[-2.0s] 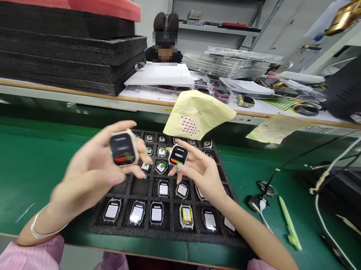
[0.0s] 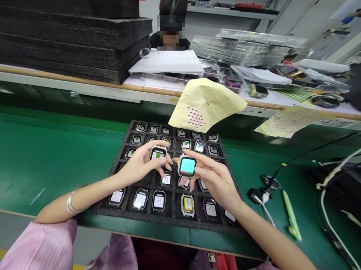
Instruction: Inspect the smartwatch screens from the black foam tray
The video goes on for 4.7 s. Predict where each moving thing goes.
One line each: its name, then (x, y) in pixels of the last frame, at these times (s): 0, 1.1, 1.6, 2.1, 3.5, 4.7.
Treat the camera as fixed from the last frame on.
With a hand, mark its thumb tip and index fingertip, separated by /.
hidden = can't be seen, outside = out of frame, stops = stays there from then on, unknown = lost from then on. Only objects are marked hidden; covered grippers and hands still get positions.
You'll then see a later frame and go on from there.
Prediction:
silver smartwatch: (159, 155) (120, 167) (124, 169) stops
silver smartwatch: (187, 167) (145, 173) stops
silver smartwatch: (166, 179) (166, 179) (167, 180) (162, 167) (164, 155) (163, 156)
silver smartwatch: (184, 182) hidden (182, 181) (196, 169) (189, 163) (192, 166)
left hand: (167, 158)/(170, 144) (126, 175)/(129, 162) (163, 184)/(164, 176) (166, 174)/(164, 164) (172, 149)/(173, 146) (166, 162)/(172, 144)
right hand: (194, 167)/(184, 151) (159, 173)/(152, 162) (181, 186)/(186, 179) (198, 173)/(189, 163) (193, 156)/(184, 147) (195, 159)/(188, 153)

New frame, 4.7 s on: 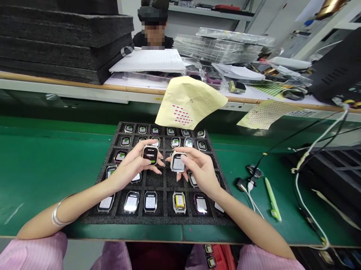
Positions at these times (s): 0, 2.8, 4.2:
silver smartwatch: (150, 155) (126, 145) (156, 157)
silver smartwatch: (179, 162) (196, 147) (184, 159)
left hand: (152, 161)/(158, 142) (135, 165)/(133, 123) (166, 165)/(166, 142)
right hand: (181, 155)/(174, 150) (193, 153)/(193, 130) (188, 158)/(182, 145)

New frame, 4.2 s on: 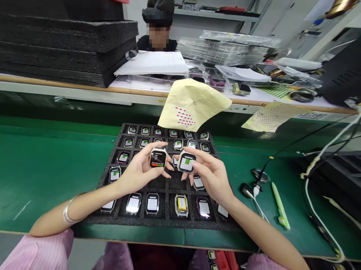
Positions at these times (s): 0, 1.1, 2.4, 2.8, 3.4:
silver smartwatch: (187, 162) (176, 170) hidden hidden (184, 183)
silver smartwatch: (199, 181) hidden (192, 190) (193, 175) (179, 166)
silver smartwatch: hidden (217, 180) (254, 189) (233, 177) (211, 174)
left hand: (168, 167)/(168, 145) (163, 175)/(161, 148) (193, 191)/(198, 189) (202, 185)/(202, 171) (184, 183)/(190, 155)
right hand: (191, 161)/(184, 147) (176, 179)/(171, 161) (261, 203)/(240, 180) (224, 186)/(224, 165) (212, 168)/(207, 162)

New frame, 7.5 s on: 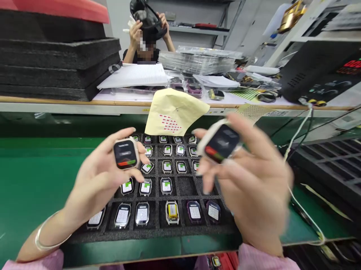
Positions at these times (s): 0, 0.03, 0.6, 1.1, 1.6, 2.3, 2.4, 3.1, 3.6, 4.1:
silver smartwatch: (126, 153) (129, 155) (151, 168) (150, 165) (150, 167) (153, 171) (153, 171) (156, 177) (169, 187) (182, 190)
silver smartwatch: (205, 145) (205, 145) (181, 166) (180, 168) (185, 173) (183, 176) (184, 178) (188, 180) (195, 184) (202, 186)
left hand: (132, 166)/(131, 130) (137, 168)/(136, 132) (159, 175)/(160, 149) (157, 170)/(158, 147) (159, 174)/(160, 151) (163, 182)/(162, 152) (164, 180)/(163, 153) (167, 191)/(163, 157) (176, 199)/(175, 167) (187, 199)/(191, 184)

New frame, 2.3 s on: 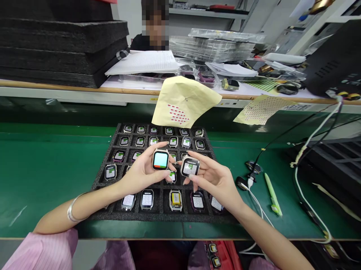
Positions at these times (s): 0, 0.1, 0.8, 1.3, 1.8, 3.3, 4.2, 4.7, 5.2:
silver smartwatch: (161, 160) (161, 160) (163, 166) (175, 177) (188, 181) (187, 183) hidden hidden hidden
silver smartwatch: (190, 167) (191, 168) (195, 171) (201, 175) (208, 178) (184, 174) stops
purple smartwatch: (197, 201) (197, 201) (197, 201) (197, 201) (197, 201) hidden (178, 183) (173, 168) (168, 162)
purple smartwatch: (217, 203) (217, 203) (217, 203) (217, 203) (217, 203) (214, 214) (211, 178) (206, 166) (197, 161)
left hand: (171, 171)/(170, 142) (171, 169)/(171, 144) (175, 180)/(171, 147) (183, 189)/(182, 158) (192, 189)/(198, 176) unknown
right hand: (190, 175)/(188, 151) (192, 178)/(189, 152) (196, 179)/(193, 156) (206, 173)/(199, 160) (211, 188)/(207, 163) (204, 215)/(214, 209) (208, 190)/(202, 168) (202, 177)/(197, 151) (193, 157)/(189, 150)

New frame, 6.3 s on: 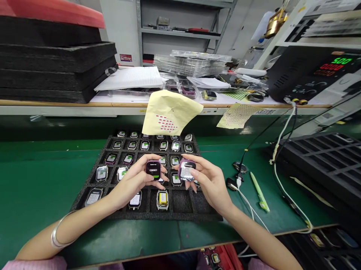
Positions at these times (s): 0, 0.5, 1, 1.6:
right hand: (189, 168)/(182, 154) (189, 171)/(182, 159) (190, 171)/(180, 162) (189, 169)/(181, 162)

